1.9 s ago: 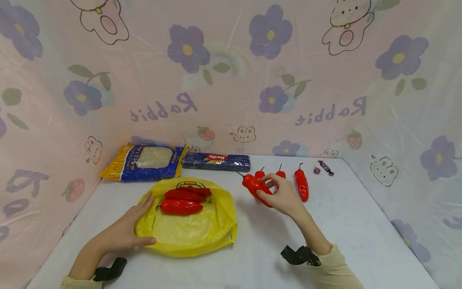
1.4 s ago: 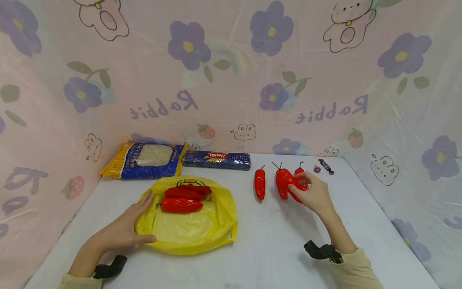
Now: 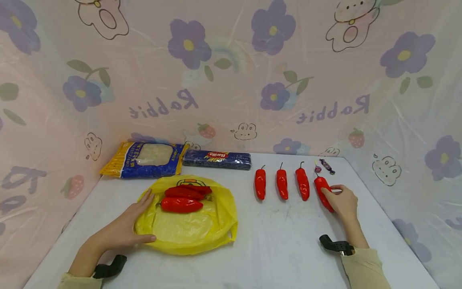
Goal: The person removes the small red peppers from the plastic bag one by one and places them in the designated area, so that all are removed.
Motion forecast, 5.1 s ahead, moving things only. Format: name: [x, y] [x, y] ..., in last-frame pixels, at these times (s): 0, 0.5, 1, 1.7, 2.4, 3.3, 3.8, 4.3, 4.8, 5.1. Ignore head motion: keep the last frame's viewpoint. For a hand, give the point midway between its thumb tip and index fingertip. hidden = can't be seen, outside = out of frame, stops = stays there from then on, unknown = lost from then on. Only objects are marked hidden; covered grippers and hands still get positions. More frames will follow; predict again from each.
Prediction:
right hand: [333, 190] [332, 189] [330, 177] [286, 171] [224, 183] [183, 199] [180, 204] [177, 208] [176, 209] [181, 209]

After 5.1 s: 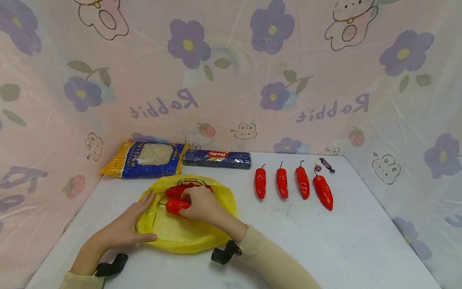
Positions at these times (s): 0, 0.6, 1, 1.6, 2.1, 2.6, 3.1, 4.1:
red chili pepper: [180, 208] [195, 210] [208, 205] [246, 197] [272, 206] [272, 211] stops
right hand: [181, 208] [196, 211] [209, 206] [247, 192] [275, 199] [277, 206] [278, 205] [268, 193]

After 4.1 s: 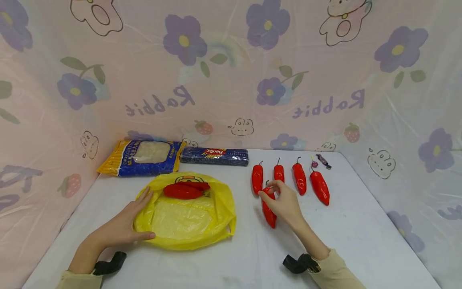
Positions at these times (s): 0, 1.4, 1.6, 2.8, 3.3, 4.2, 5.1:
red chili pepper: [183, 191] [183, 191] [183, 191] [177, 194] [175, 195] [178, 199] [195, 208]
right hand: [266, 190] [176, 201] [175, 199] [182, 194] [179, 197] [181, 201] [198, 211]

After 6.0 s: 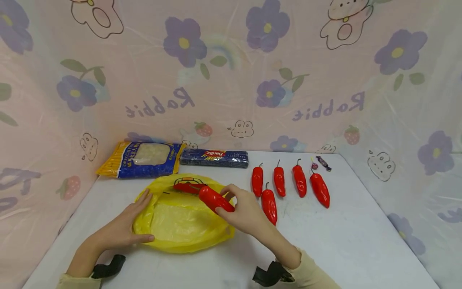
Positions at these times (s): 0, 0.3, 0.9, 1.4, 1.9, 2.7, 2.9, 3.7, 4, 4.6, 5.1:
red chili pepper: [217, 201] [233, 191] [286, 187] [297, 203] [297, 212] stops
right hand: [220, 204] [238, 195] [293, 188] [302, 203] [300, 210] [302, 209] [302, 206] [265, 187] [245, 184] [203, 190] [187, 193]

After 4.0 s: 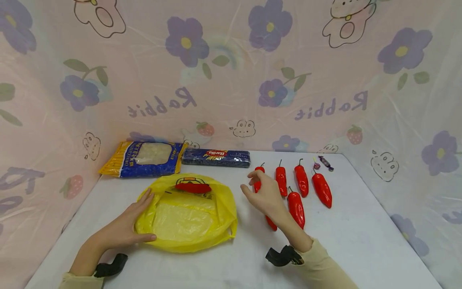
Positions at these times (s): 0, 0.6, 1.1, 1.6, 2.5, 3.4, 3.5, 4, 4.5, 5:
red chili pepper: [193, 188] [193, 188] [193, 188] [188, 185] [187, 188] [189, 193] [191, 196] [199, 210] [218, 213] [266, 197]
right hand: [246, 183] [205, 189] [188, 192] [190, 189] [192, 192] [192, 196] [194, 199] [202, 213] [222, 216] [271, 201]

